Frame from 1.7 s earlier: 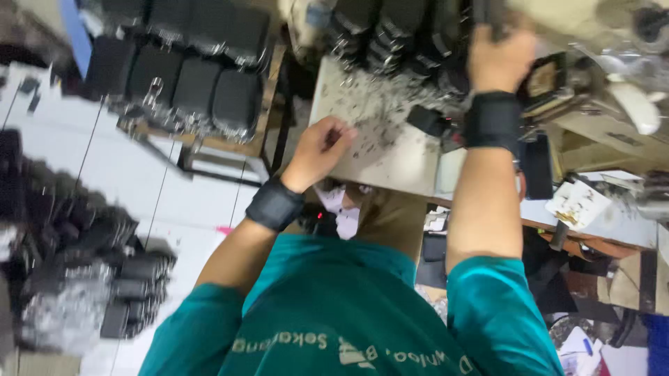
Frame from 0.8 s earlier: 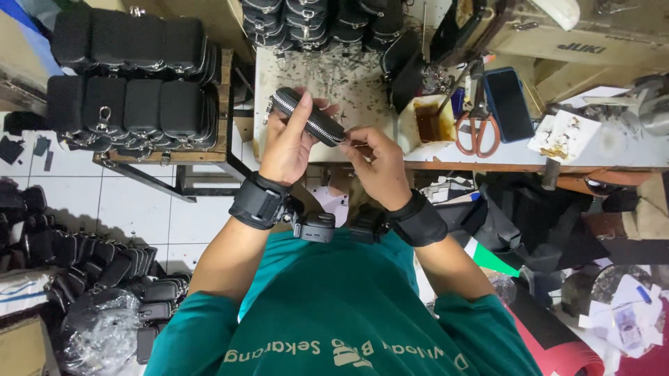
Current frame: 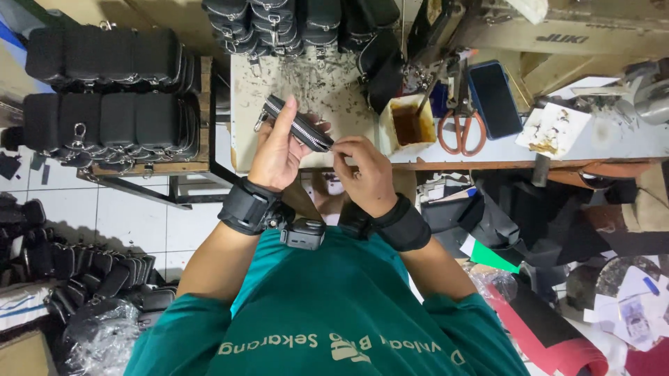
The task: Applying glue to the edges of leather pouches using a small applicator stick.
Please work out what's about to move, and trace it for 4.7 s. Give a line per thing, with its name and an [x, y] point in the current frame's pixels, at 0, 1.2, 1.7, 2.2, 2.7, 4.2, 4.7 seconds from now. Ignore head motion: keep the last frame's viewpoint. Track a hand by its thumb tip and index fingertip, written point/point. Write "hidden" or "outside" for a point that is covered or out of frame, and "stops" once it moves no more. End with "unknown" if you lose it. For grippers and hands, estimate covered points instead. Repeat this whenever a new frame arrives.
black zippered leather pouch: [298, 123] [301, 122] [315, 126] [330, 127] [331, 122] [319, 145] [330, 128]
left hand: [293, 102]/[303, 110] [292, 91]/[297, 106] [348, 163]/[317, 95] [321, 155]/[323, 120] [306, 141]/[311, 114] [279, 106]/[284, 111] [302, 145]/[297, 160]
right hand: [338, 150]/[334, 145] [331, 156]/[329, 156] [342, 153]/[343, 122] [380, 132]/[376, 126] [369, 130]/[371, 115] [361, 120]/[356, 109] [376, 105]/[373, 95]

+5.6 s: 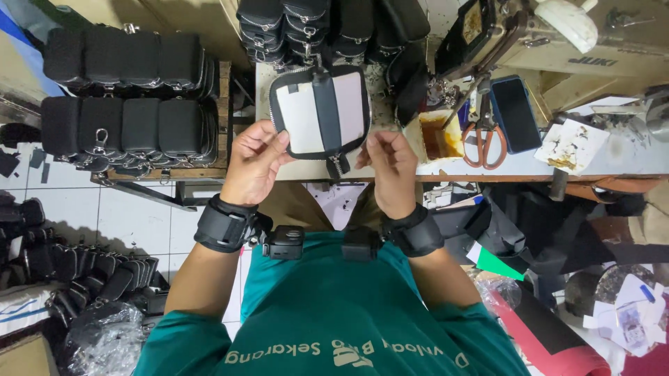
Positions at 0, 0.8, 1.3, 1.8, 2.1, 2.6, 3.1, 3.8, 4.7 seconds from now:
black zippered leather pouch: [321, 112] [325, 119] [344, 134] [315, 128] [323, 127] [315, 140] [319, 142] [311, 137] [317, 137]
left hand: [284, 137]/[288, 133] [290, 130]/[293, 117] [325, 120]/[332, 106] [297, 114]/[298, 97] [315, 121]/[309, 89] [308, 142]/[305, 114] [315, 151]/[305, 123] [309, 151]/[301, 112] [312, 152]/[304, 104]
right hand: [371, 139]/[370, 137] [379, 137]/[378, 125] [335, 164]/[345, 134] [470, 144]/[464, 139] [481, 117]/[468, 111] [468, 125]/[483, 120] [466, 118]/[471, 114] [439, 141]/[433, 134] [453, 143]/[446, 132]

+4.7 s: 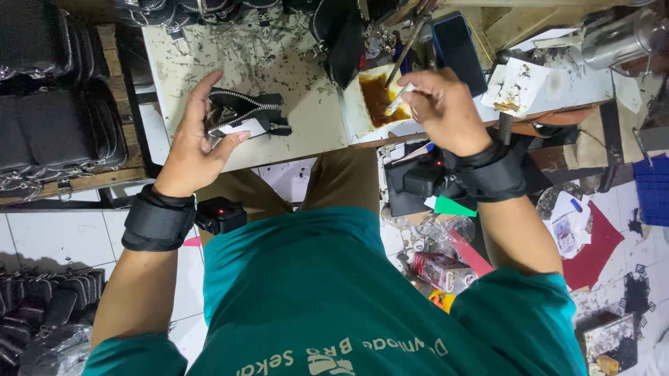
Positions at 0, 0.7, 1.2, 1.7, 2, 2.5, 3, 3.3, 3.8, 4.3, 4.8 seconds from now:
black zippered leather pouch: [247, 114] [247, 115] [260, 120] [260, 122] stops
small white glue applicator stick: [399, 99] [513, 84] [307, 122] [304, 124] [297, 130] [304, 126] [305, 127] [300, 131] [303, 129] hidden hidden
left hand: [244, 133]/[219, 74] [246, 131]/[223, 82] [253, 136]/[235, 90] [253, 136]/[237, 95] [252, 134]/[240, 99] stops
right hand: [406, 99]/[397, 86] [532, 80]/[543, 55] [313, 124]/[305, 112] [304, 126]/[307, 126] [309, 135]/[294, 130] [314, 132]/[300, 124] [322, 132]/[304, 125] [322, 138]/[299, 129] [327, 137]/[305, 127] [316, 133]/[302, 125] [314, 130]/[304, 125]

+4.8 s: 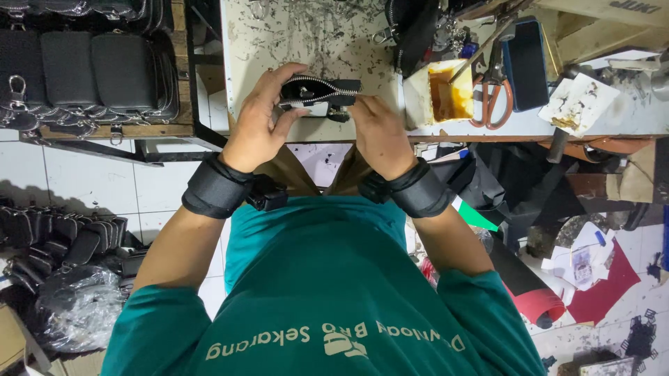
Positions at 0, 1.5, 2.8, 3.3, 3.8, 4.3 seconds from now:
black zippered leather pouch: [317, 95] [285, 58] [317, 74] [324, 93] stops
small white glue applicator stick: hidden [453, 95] [355, 116] [339, 123] [336, 135] [318, 140]
left hand: [302, 108]/[302, 69] [252, 37]/[280, 31] [297, 52]/[321, 68] [311, 61]/[331, 83] [306, 61]/[327, 86] [306, 63]/[328, 91]
right hand: [357, 113]/[348, 107] [464, 89]/[460, 80] [376, 117]/[360, 104] [362, 129]/[348, 108] [356, 138]/[344, 130] [343, 143]/[326, 140]

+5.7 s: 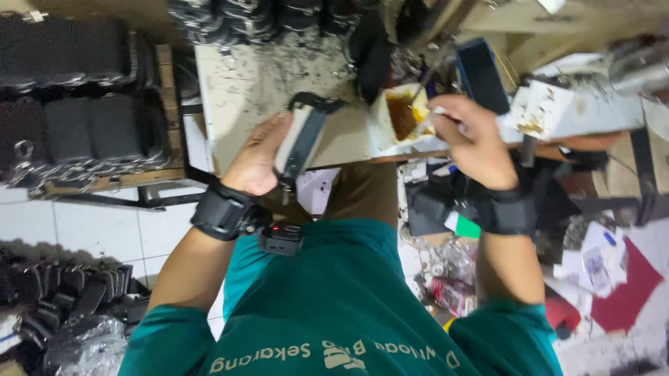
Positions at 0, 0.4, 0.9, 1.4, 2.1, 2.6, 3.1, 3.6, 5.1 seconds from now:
black zippered leather pouch: [301, 138] [317, 139] [315, 142] [315, 144] [314, 141] [313, 143] [313, 145] [309, 147] [291, 132]
small white glue applicator stick: [426, 122] [375, 129] [348, 131] [348, 135] [337, 140] [341, 141] [336, 133] [341, 142] [414, 117]
left hand: [286, 117]/[299, 122] [309, 114]/[320, 122] [308, 115]/[320, 126] [310, 121]/[323, 132] [309, 118]/[320, 130] [308, 118]/[321, 131] [308, 122]/[320, 135] [303, 123]/[313, 137] [280, 140]/[274, 120]
right hand: [433, 118]/[426, 105] [387, 131]/[379, 121] [360, 131]/[349, 116] [361, 138]/[353, 125] [353, 142]/[338, 134] [355, 143]/[344, 137] [349, 136]/[341, 125] [357, 142]/[345, 134] [421, 116]/[412, 102]

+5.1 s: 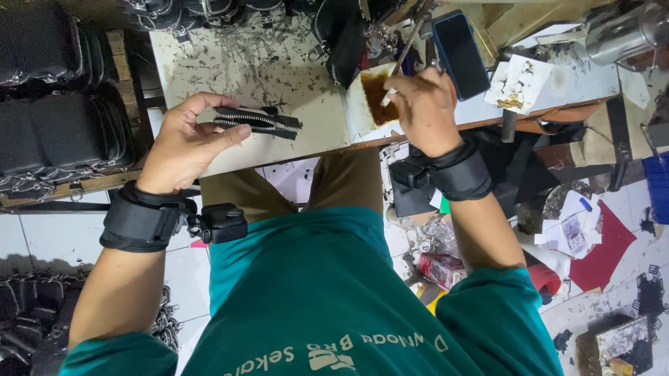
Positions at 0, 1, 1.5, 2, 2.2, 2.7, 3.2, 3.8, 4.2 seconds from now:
small white glue applicator stick: [389, 97] [390, 119] [306, 119] hidden hidden hidden hidden hidden hidden
left hand: [246, 131]/[237, 109] [241, 118]/[233, 105] [246, 123]/[239, 113] [247, 123]/[241, 116] stops
right hand: [396, 96]/[386, 81] [405, 116]/[394, 109] [309, 120]/[321, 129] [303, 122]/[292, 125] [314, 124]/[300, 119] [305, 133]/[309, 142] [303, 130]/[299, 126] [317, 125]/[291, 108] [303, 131]/[306, 138]

